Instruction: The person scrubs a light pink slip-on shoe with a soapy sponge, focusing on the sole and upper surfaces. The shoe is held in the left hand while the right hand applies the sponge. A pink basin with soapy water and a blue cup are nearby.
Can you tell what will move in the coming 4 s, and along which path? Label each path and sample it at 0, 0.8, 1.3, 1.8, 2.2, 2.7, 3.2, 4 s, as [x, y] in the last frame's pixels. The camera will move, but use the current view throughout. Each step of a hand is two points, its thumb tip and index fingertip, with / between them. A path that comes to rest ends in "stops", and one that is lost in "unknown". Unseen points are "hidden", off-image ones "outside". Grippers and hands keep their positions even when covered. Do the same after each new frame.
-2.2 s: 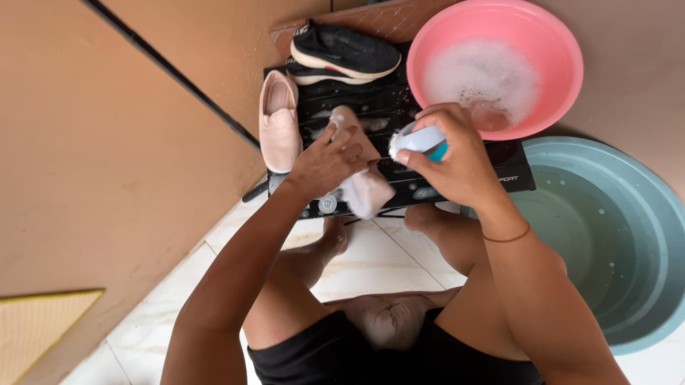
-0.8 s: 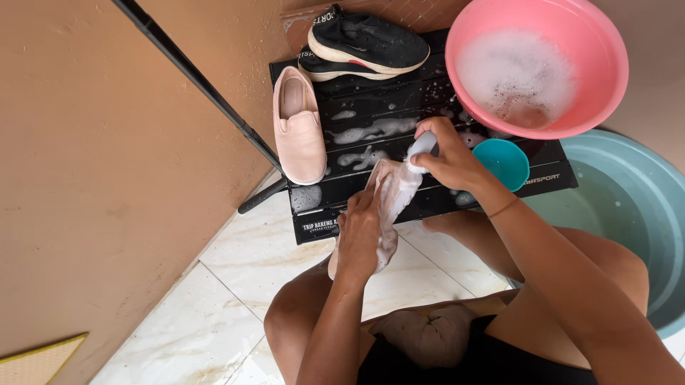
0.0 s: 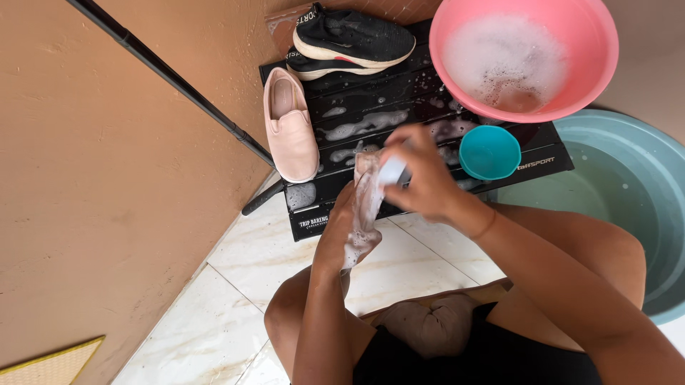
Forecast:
light pink slip-on shoe: [365, 209] [371, 201] [373, 197] [370, 195] [372, 195] [372, 193] [370, 195] [366, 194]
pale blue scrubber: [392, 170] [403, 144] [405, 156] [391, 183] [394, 170] [406, 149] [393, 170] [394, 170]
left hand: [377, 234]/[369, 173] [380, 239]/[372, 172] [379, 224]/[387, 173] [388, 229]/[375, 168] [382, 228]/[374, 179] [379, 223]/[372, 173] [381, 224]/[374, 172] [378, 221]/[368, 168]
right hand: [381, 185]/[382, 162] [387, 162]/[392, 143] [395, 171]/[398, 150] [377, 204]/[377, 178] [388, 187]/[388, 164] [393, 164]/[398, 145] [384, 186]/[377, 167] [383, 183]/[381, 163]

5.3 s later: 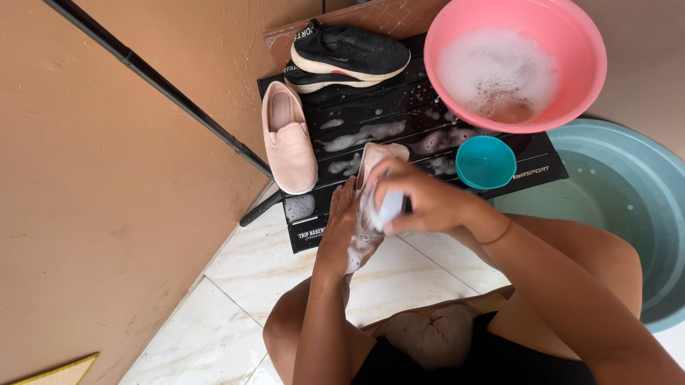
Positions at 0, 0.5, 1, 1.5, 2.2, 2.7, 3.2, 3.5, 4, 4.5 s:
pale blue scrubber: [389, 205] [380, 215] [383, 195] [388, 175] [406, 156] [381, 220] [387, 198] [388, 190] [414, 150] [387, 197]
left hand: [382, 233]/[373, 180] [383, 237]/[373, 180] [383, 233]/[371, 179] [386, 234]/[372, 176] [380, 251]/[361, 182] [374, 246]/[363, 189] [375, 243]/[371, 188] [375, 238]/[373, 180] [384, 248]/[379, 183] [377, 241]/[374, 182]
right hand: [383, 231]/[377, 208] [376, 240]/[368, 215] [375, 219]/[373, 192] [382, 194]/[376, 172] [397, 168]/[396, 151] [376, 245]/[366, 223] [377, 217]/[375, 194] [380, 210]/[376, 188] [401, 161]/[414, 140] [382, 215]/[376, 196]

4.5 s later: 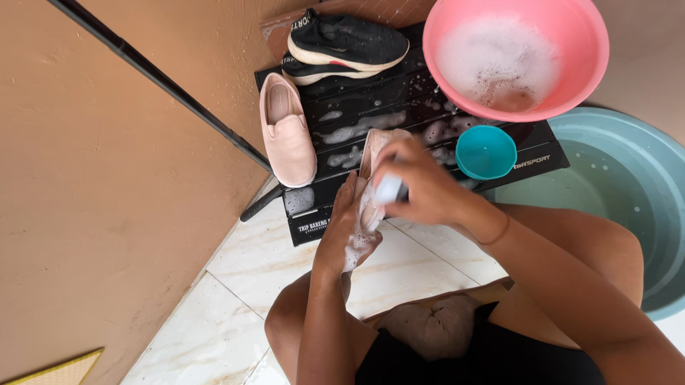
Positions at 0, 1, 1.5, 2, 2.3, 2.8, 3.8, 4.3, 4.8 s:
pale blue scrubber: [389, 188] [408, 151] [393, 185] [384, 215] [387, 214] [394, 170] [386, 196] [385, 202] [396, 162]
right hand: [383, 206]/[377, 187] [398, 164]/[402, 143] [386, 207]/[381, 186] [379, 244]/[371, 220] [382, 241]/[372, 216] [387, 190]/[384, 167] [380, 218]/[374, 193] [373, 228]/[377, 202] [386, 181]/[388, 155]

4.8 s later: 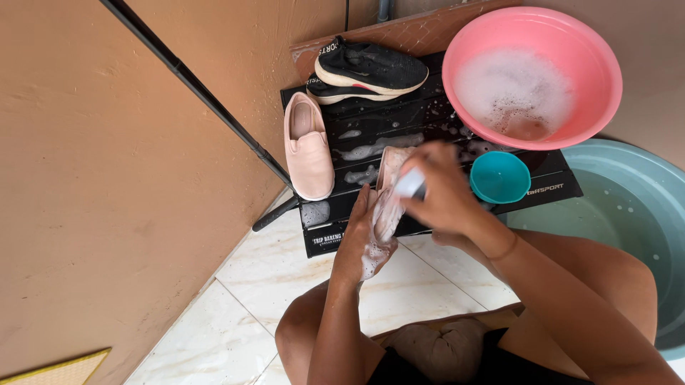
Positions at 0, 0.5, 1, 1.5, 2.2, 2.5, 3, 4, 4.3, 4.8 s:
pale blue scrubber: [410, 183] [416, 173] [405, 200] [401, 230] [420, 168] [416, 171] [412, 180] [402, 195] [462, 117] [506, 115]
right hand: [399, 201]/[402, 176] [405, 186]/[409, 168] [395, 223]/[395, 201] [395, 258]/[390, 234] [408, 181]/[416, 164] [406, 185]/[414, 164] [400, 199]/[404, 177] [389, 215]/[395, 192] [447, 128]/[460, 110] [497, 130]/[509, 110]

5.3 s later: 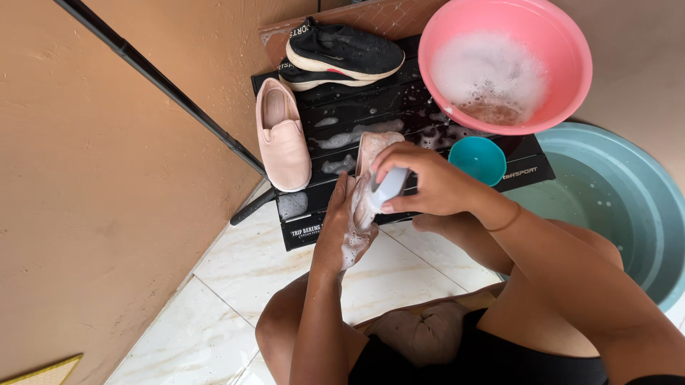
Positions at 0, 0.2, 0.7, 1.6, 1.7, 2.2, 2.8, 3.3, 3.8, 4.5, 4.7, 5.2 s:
pale blue scrubber: [390, 186] [391, 160] [401, 144] [384, 189] [385, 197] [384, 220] [407, 145] [408, 154] [384, 205] [404, 150] [406, 147] [396, 180]
left hand: [375, 227]/[365, 175] [377, 227]/[365, 176] [378, 229]/[367, 174] [382, 238]/[361, 177] [382, 238]/[362, 179] [379, 234]/[358, 180] [386, 227]/[376, 179] [382, 228]/[382, 181] [370, 225]/[365, 177] [375, 224]/[366, 180] [374, 218]/[364, 177] [379, 225]/[372, 180]
right hand: [381, 209]/[377, 182] [380, 180]/[381, 158] [392, 156]/[397, 136] [375, 210]/[374, 185] [378, 221]/[373, 198] [380, 250]/[372, 223] [396, 160]/[400, 138] [395, 167]/[400, 150] [374, 229]/[372, 202] [391, 162]/[398, 140] [389, 161]/[403, 141] [383, 198]/[388, 172]

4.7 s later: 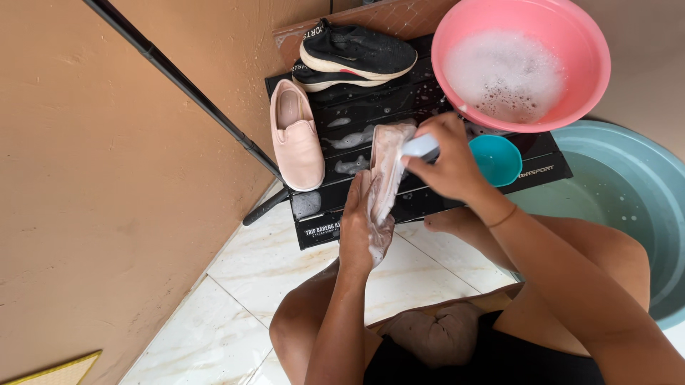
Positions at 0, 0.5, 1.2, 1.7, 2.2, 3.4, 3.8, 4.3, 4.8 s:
pale blue scrubber: [420, 147] [410, 179] [407, 188] [401, 213] [408, 174] [404, 206] [410, 169] [402, 206] [405, 181]
right hand: [403, 160]/[417, 140] [398, 197]/[402, 171] [394, 214]/[396, 188] [396, 240]/[394, 211] [392, 197]/[400, 170] [401, 232]/[395, 209] [403, 187]/[400, 168] [397, 232]/[397, 204] [394, 203]/[398, 177]

